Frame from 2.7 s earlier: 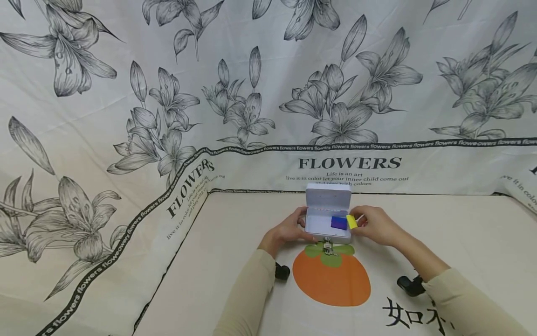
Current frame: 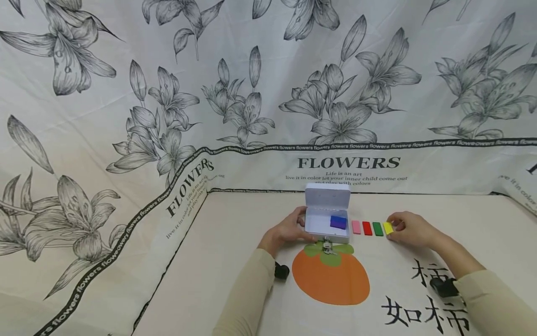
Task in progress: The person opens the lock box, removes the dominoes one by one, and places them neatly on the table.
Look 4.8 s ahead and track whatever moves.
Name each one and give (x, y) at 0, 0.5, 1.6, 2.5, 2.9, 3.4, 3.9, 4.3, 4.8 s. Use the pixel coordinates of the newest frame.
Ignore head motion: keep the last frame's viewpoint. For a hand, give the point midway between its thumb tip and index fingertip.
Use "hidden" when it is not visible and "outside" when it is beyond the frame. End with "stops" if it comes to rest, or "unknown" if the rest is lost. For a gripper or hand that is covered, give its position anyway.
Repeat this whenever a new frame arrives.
right hand: (394, 229) (391, 224) (348, 220) (339, 221) (339, 222) (336, 223) (343, 223) stops

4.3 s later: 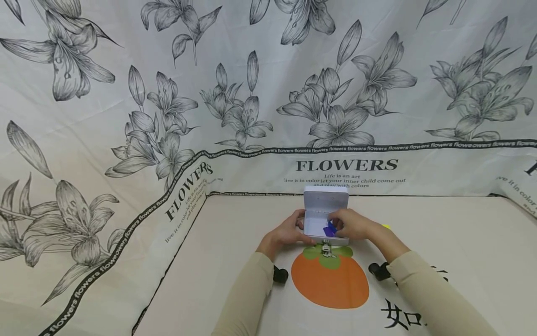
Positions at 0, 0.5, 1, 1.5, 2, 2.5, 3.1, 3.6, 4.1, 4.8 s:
blue domino: (332, 228) (331, 227) (329, 229) (329, 228) (331, 227) (334, 223) (345, 220) (364, 220) (383, 221) (400, 230)
right hand: (339, 229) (339, 229) (337, 229) (336, 228) (337, 228) (338, 225) (351, 222) (368, 222) (387, 225) (405, 230)

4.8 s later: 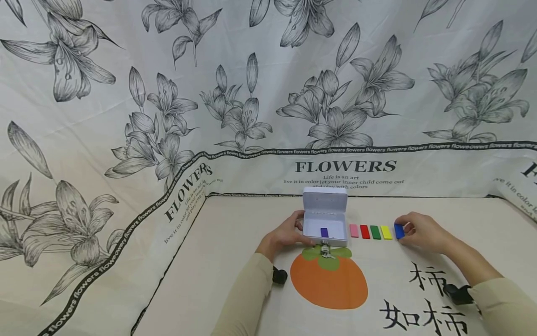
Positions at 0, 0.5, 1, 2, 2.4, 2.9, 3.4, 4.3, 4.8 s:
right hand: (403, 231) (403, 231) (402, 232) (406, 232) (398, 231) (373, 229) (355, 227) (336, 227) (333, 230)

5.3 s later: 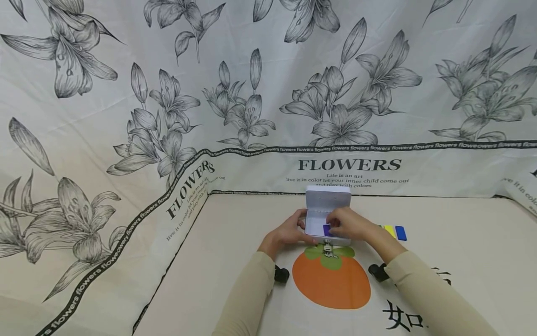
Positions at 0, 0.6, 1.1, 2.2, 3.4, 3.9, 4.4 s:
purple domino: (327, 230) (327, 229) (326, 228) (327, 224) (356, 225) (390, 227) (412, 229)
right hand: (335, 228) (333, 231) (333, 232) (334, 225) (361, 228) (393, 230) (416, 230)

